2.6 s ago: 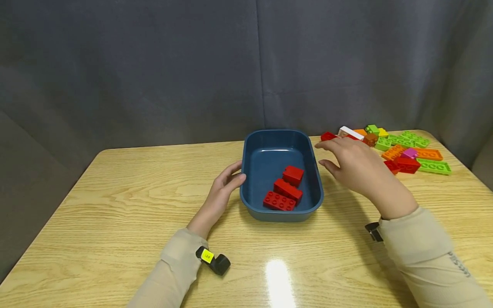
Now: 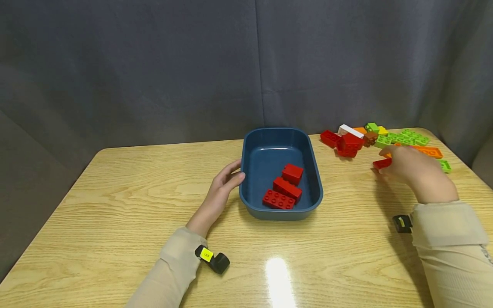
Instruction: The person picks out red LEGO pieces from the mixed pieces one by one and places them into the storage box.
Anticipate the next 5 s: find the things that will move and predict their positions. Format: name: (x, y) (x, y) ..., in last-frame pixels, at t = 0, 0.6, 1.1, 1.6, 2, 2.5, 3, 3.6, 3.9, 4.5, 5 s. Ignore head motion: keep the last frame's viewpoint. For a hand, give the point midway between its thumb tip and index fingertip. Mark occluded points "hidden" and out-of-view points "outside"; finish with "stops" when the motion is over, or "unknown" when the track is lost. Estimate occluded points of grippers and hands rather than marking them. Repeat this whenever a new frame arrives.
red LEGO brick: (382, 164) (381, 164) (378, 165) (376, 168) (376, 168) (375, 166) (373, 163) (364, 157) (354, 153) (338, 149) (323, 147)

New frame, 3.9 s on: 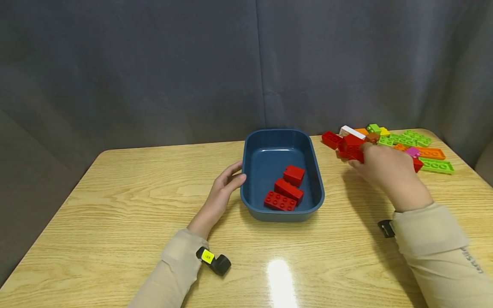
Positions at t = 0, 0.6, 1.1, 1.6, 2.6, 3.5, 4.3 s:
red LEGO brick: (356, 154) (339, 150) (324, 148) (313, 153) (300, 169) (300, 170) (302, 184)
right hand: (351, 162) (335, 152) (317, 150) (305, 155) (293, 170) (293, 171) (301, 164)

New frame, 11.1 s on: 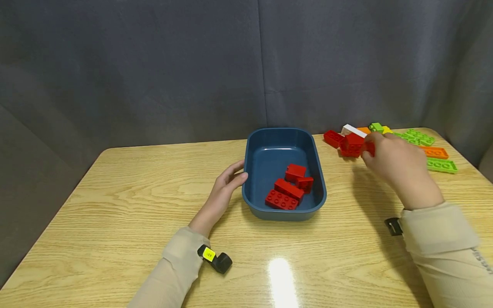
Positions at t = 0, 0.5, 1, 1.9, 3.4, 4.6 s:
red LEGO brick: (369, 149) (356, 147) (343, 146) (319, 147) (306, 163) (294, 156)
right hand: (361, 149) (350, 149) (337, 144) (312, 151) (300, 167) (302, 166)

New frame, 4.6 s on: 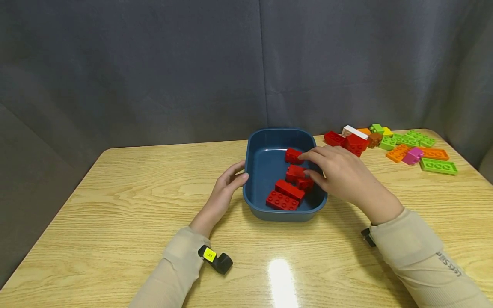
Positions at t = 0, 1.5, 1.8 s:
right hand: (302, 167) (335, 146) unknown

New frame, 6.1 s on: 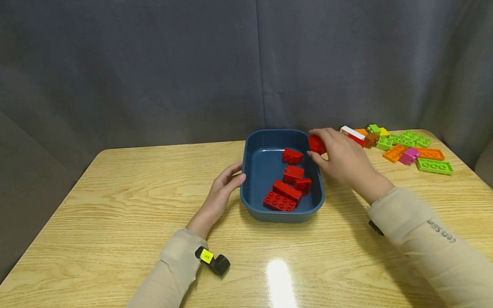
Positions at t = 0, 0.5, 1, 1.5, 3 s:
red LEGO brick: (317, 144) (308, 151) (301, 158) (296, 161) (295, 165)
right hand: (307, 145) (299, 152) (292, 159) (288, 162) (306, 151)

